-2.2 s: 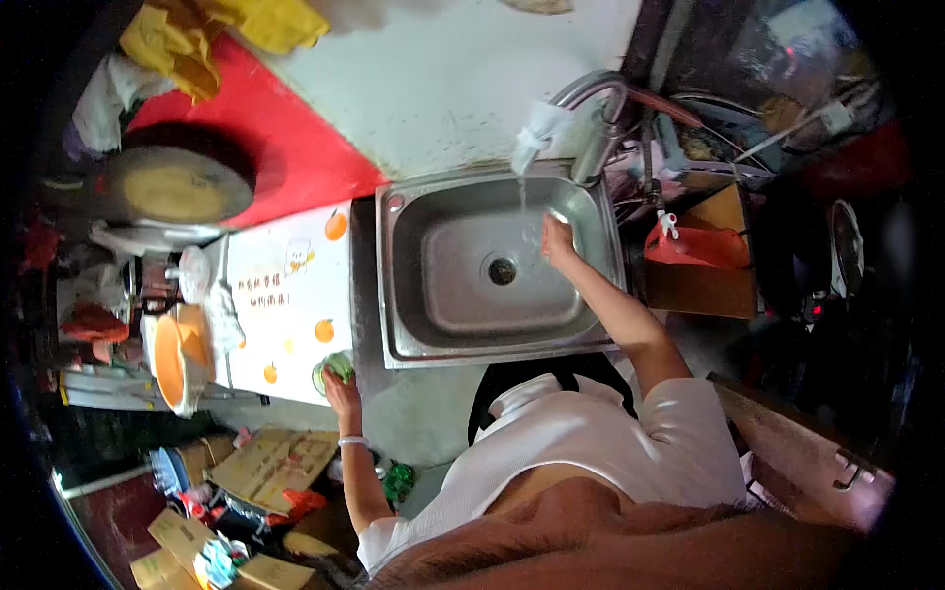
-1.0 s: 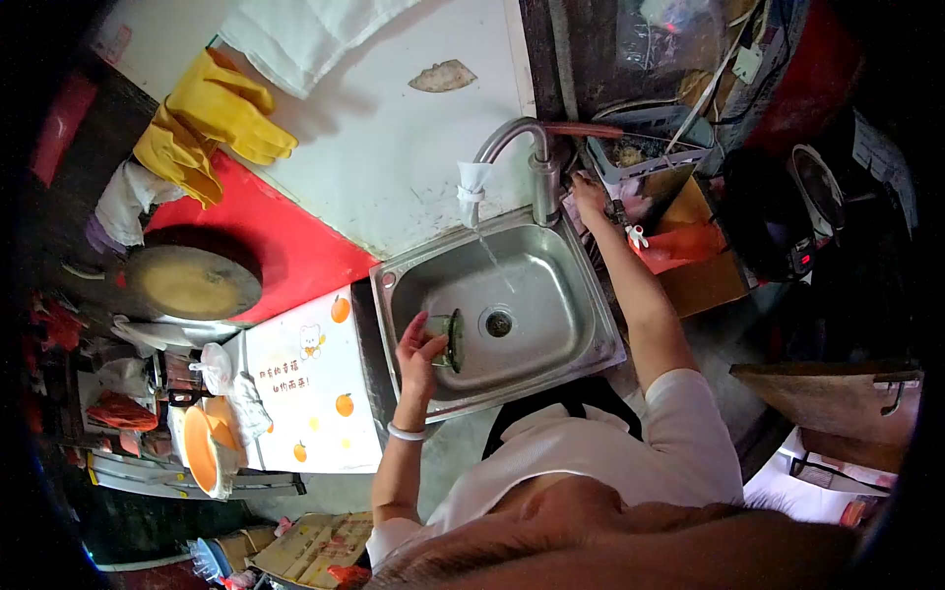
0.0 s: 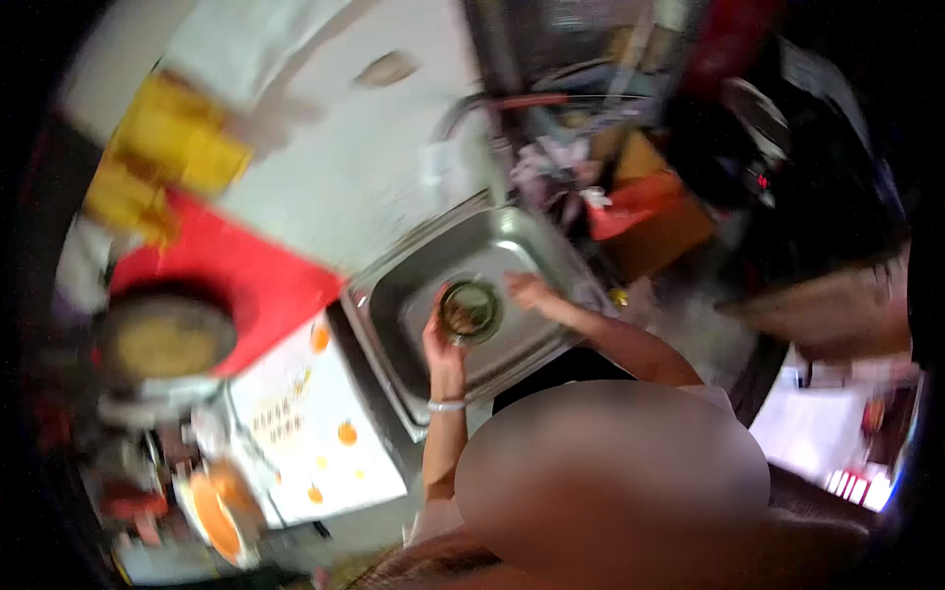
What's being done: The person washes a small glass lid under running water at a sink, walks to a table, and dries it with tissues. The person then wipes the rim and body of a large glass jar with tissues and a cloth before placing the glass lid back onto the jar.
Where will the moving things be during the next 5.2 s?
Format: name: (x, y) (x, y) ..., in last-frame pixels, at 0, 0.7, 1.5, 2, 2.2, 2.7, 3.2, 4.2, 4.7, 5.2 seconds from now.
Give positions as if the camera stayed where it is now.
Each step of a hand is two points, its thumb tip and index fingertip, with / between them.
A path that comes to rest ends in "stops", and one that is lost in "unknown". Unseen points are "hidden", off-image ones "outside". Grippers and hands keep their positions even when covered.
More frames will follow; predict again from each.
small green glass lid: (470, 311) (536, 287) (788, 326) (856, 359) (864, 377) (891, 418) hidden hidden hidden hidden
wooden door with metal handle: (827, 310) (827, 310) hidden hidden (913, 265) hidden hidden hidden hidden hidden
left hand: (442, 312)/(447, 288) (549, 290)/(541, 268) (789, 333)/(796, 315) (853, 360)/(856, 354) (862, 378)/(866, 371) (894, 411)/(891, 416) unknown
right hand: (505, 277)/(509, 286) (672, 300)/(670, 290) (880, 301)/(892, 292) (885, 281)/(883, 281) (887, 307)/(886, 300) (885, 439)/(882, 434) unknown

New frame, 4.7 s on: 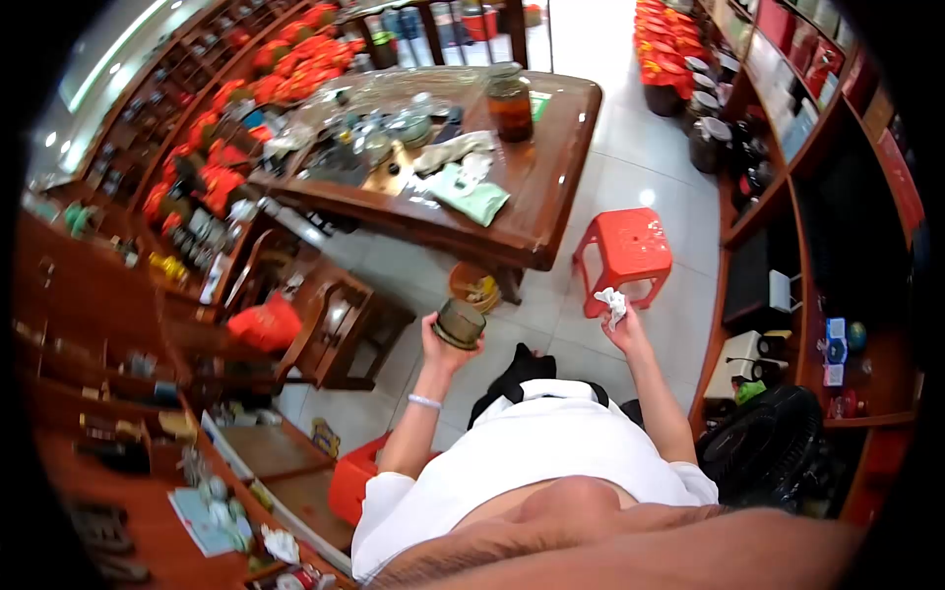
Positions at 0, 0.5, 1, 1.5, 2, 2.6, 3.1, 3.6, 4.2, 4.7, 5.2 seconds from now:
small green glass lid: (459, 324) (527, 167) (525, 154) (518, 151) stops
white tissue: (611, 304) (590, 195) (539, 110) (524, 116) (523, 126) (511, 101) (515, 115) (550, 118) (480, 72) (482, 72) (509, 62)
left hand: (439, 313)/(467, 309) (540, 182)/(519, 159) (536, 168)/(517, 148) (513, 115)/(509, 119) (507, 119)/(504, 117) (497, 97)/(492, 95) (498, 115)/(501, 108) (532, 106)/(532, 99) (503, 92)/(485, 84) (511, 88)/(487, 85) (511, 90)/(487, 87)
right hand: (624, 294)/(610, 294) (600, 180)/(594, 180) (554, 104)/(549, 109) (525, 108)/(523, 116) (534, 118)/(530, 111) (535, 104)/(529, 101) (523, 110)/(517, 113) (547, 106)/(541, 112) (494, 66)/(483, 73) (480, 51)/(482, 76) (521, 55)/(508, 68)

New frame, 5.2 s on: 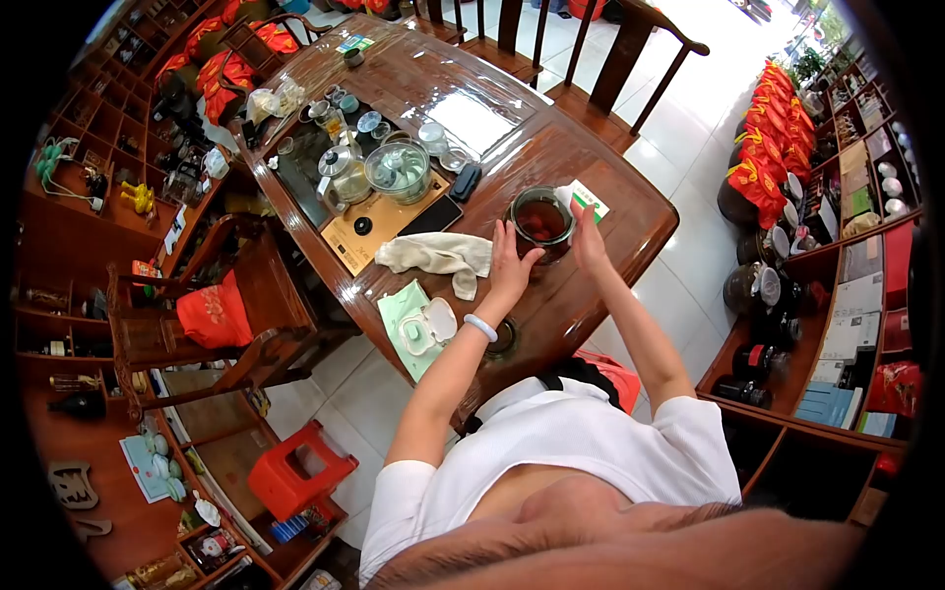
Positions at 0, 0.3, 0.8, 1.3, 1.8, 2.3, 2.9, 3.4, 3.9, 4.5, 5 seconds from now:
white tissue: (565, 198) (552, 249) (559, 176) (517, 199) (566, 219) (549, 232) (534, 281) (499, 188) (514, 213) (530, 242) (512, 273)
right hand: (590, 204)/(560, 198) (576, 246)/(566, 234) (570, 188)/(552, 158) (527, 204)/(530, 190) (564, 209)/(573, 222) (555, 233)/(542, 237) (541, 288)/(531, 273) (564, 246)/(583, 204) (550, 245)/(562, 188) (548, 244)/(559, 186) (533, 287)/(535, 273)

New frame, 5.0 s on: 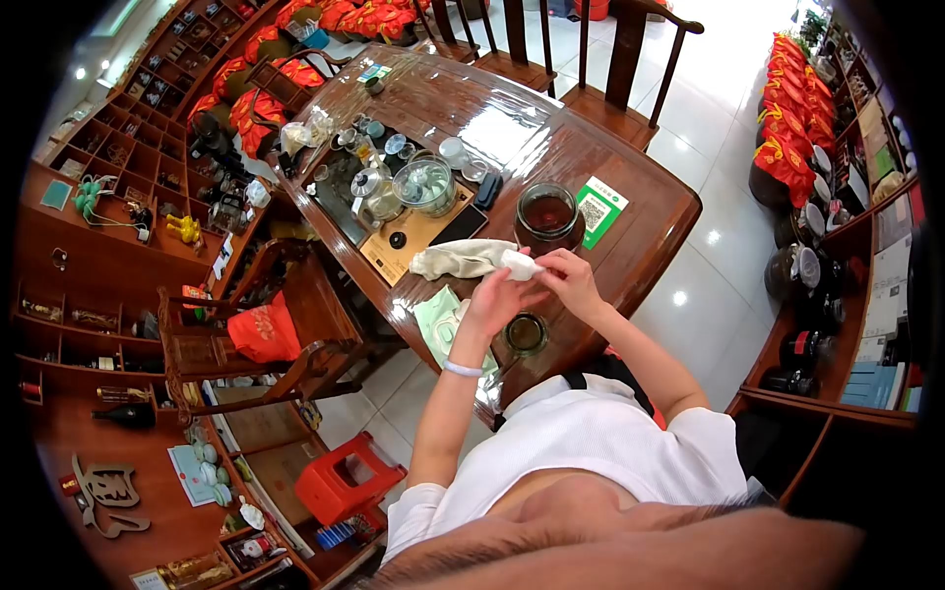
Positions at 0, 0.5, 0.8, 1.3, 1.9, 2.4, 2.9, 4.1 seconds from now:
white tissue: (518, 264) (529, 278) (539, 289) (565, 279) (604, 184) (518, 191) (547, 176) (548, 187)
left hand: (507, 266)/(529, 252) (496, 282)/(510, 280) (508, 280)/(520, 278) (544, 291)/(545, 280) (535, 245)/(515, 227) (561, 240)/(531, 201) (558, 242)/(525, 201) (558, 243)/(516, 202)
right hand: (539, 275)/(541, 262) (562, 276)/(555, 279) (568, 283)/(568, 266) (574, 284)/(573, 264) (612, 200)/(610, 182) (511, 178)/(518, 197) (554, 156)/(530, 190) (545, 189)/(533, 174)

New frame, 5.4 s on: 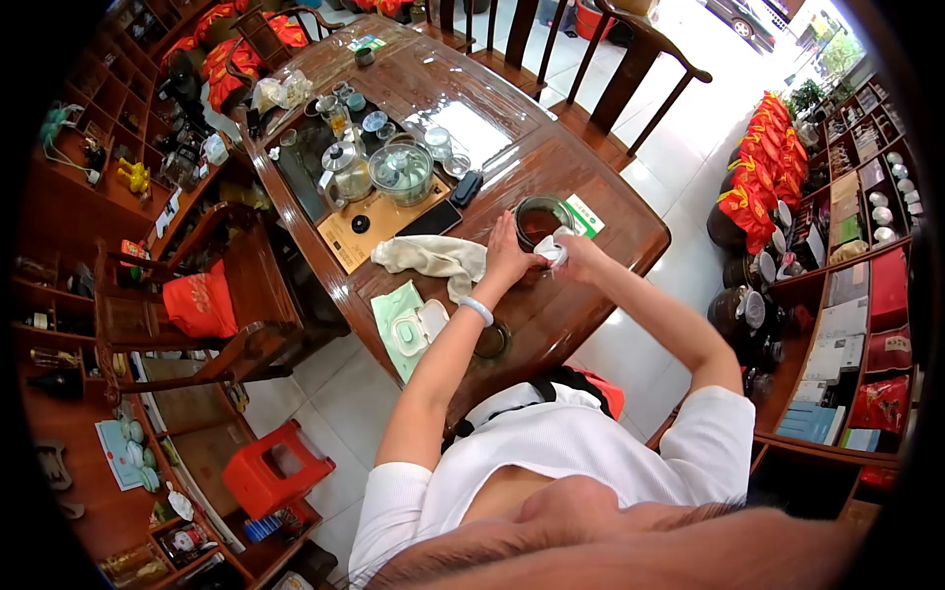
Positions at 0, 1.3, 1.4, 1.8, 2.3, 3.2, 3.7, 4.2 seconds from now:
white tissue: (552, 249) (550, 185) (570, 204) (519, 205) (502, 208) (549, 206) (516, 227) (537, 266)
right hand: (556, 236)/(549, 241) (541, 257)/(567, 208) stops

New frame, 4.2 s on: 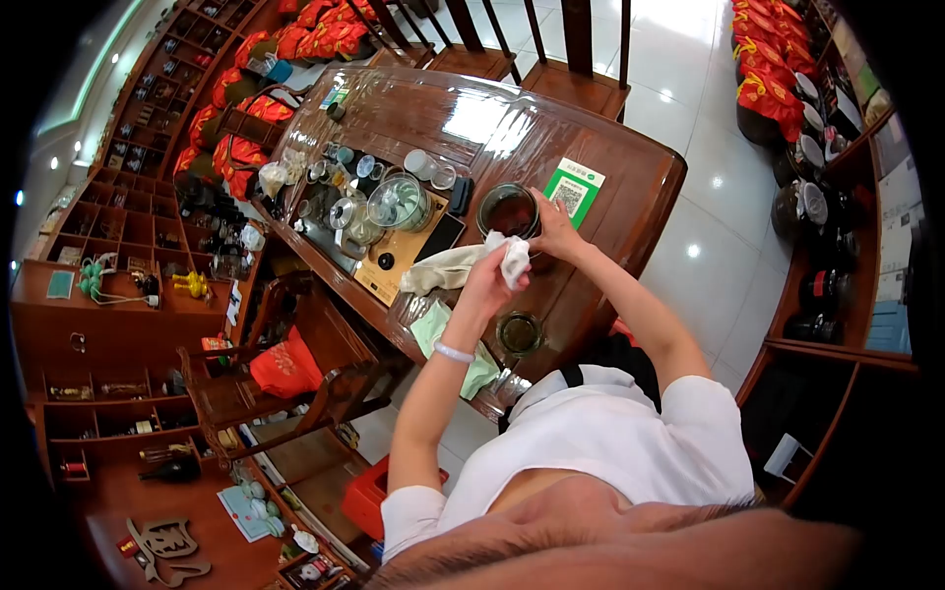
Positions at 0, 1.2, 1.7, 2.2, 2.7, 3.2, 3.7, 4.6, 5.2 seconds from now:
white tissue: (511, 260) (484, 226) (512, 239) (532, 204) (495, 204) (516, 187) (523, 276) (501, 294) (482, 304)
left hand: (501, 247)/(516, 247) (510, 263)/(470, 238) (526, 252)/(479, 217) stops
right hand: (523, 245)/(532, 190) (486, 220)/(486, 214) (523, 237)/(515, 231) (543, 200)/(525, 194) (493, 210)/(478, 210) (519, 195)/(529, 188) (529, 258)/(521, 264) (510, 297)/(502, 287) (478, 303)/(480, 294)

